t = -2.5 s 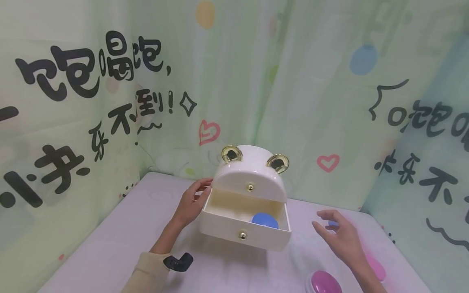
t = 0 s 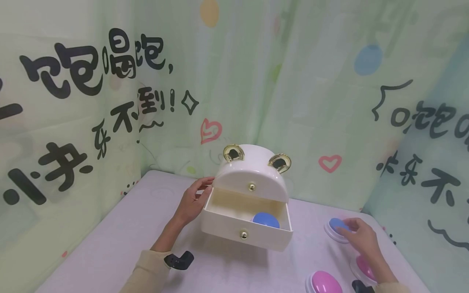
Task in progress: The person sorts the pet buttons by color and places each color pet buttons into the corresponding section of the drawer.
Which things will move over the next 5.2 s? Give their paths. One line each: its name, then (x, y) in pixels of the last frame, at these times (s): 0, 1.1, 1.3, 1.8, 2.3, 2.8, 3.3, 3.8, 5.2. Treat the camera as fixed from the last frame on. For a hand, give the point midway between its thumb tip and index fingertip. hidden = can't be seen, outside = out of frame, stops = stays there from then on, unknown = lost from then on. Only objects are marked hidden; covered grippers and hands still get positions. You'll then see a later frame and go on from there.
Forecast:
blue pet button: (339, 229) (339, 229) (340, 229) (339, 228) (339, 228) (339, 228) (342, 225) (344, 223) (336, 212)
right hand: (346, 221) (347, 223) (347, 223) (345, 223) (345, 224) (346, 223) (348, 220) (350, 218) (342, 212)

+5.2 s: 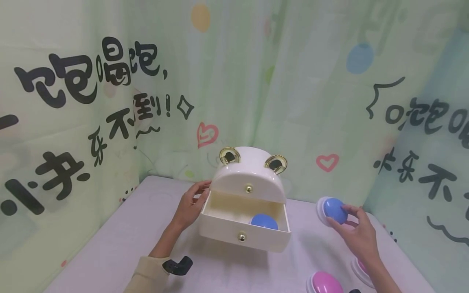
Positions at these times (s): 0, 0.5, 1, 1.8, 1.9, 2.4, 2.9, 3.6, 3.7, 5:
blue pet button: (333, 212) (329, 207) (326, 203) (310, 203) (307, 205) (294, 208) (283, 207) (274, 210) (274, 210) (233, 205)
right hand: (340, 211) (338, 207) (335, 204) (318, 206) (316, 207) (304, 211) (294, 210) (285, 212) (284, 212) (276, 217)

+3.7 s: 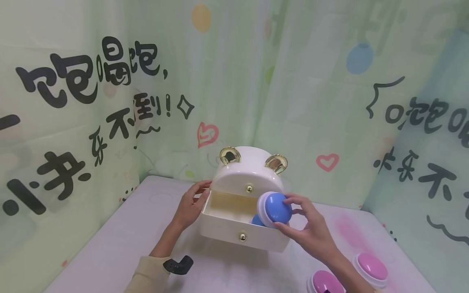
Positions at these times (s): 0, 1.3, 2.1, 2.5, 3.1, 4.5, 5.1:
blue pet button: (275, 209) (234, 205) stops
white rectangular drawer with gold knob: (244, 224) (244, 224) (244, 224) (244, 224) (244, 224) (244, 220) (245, 213)
right hand: (284, 212) (277, 216) (266, 230) (256, 240) (249, 242) (247, 231) (249, 219)

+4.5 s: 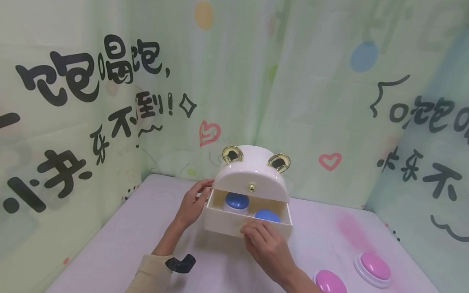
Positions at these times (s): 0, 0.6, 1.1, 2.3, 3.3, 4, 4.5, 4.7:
white rectangular drawer with gold knob: (247, 219) (247, 213) (247, 208) stops
right hand: (249, 231) (251, 219) (251, 212) (253, 218) (251, 227) stops

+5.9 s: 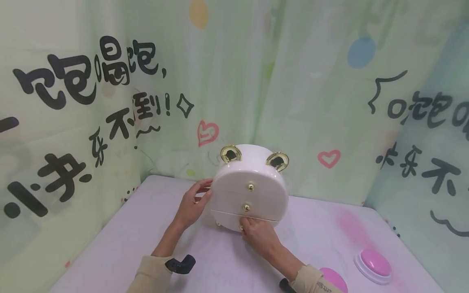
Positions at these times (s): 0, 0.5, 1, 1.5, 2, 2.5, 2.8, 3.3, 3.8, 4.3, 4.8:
white curved drawer with gold knob: (242, 225) (243, 229) (243, 234) (242, 242) stops
right hand: (251, 224) (252, 234) (251, 245) (251, 253) (245, 260) (252, 247) (269, 241) (300, 233) (322, 237) (324, 249) (323, 257)

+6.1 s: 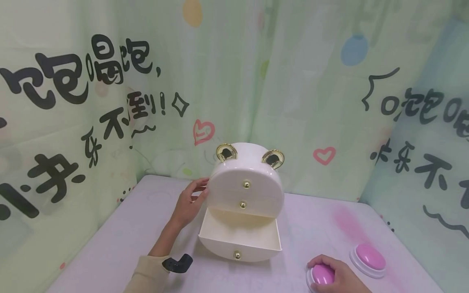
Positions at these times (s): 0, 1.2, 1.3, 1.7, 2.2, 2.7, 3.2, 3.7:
pink pet button: (322, 278) (318, 243) (315, 241) (305, 233) (292, 232) (279, 229) (270, 229) (266, 231)
right hand: (313, 273) (309, 233) (307, 231) (298, 225) (284, 226) (274, 227) (266, 228) (262, 228)

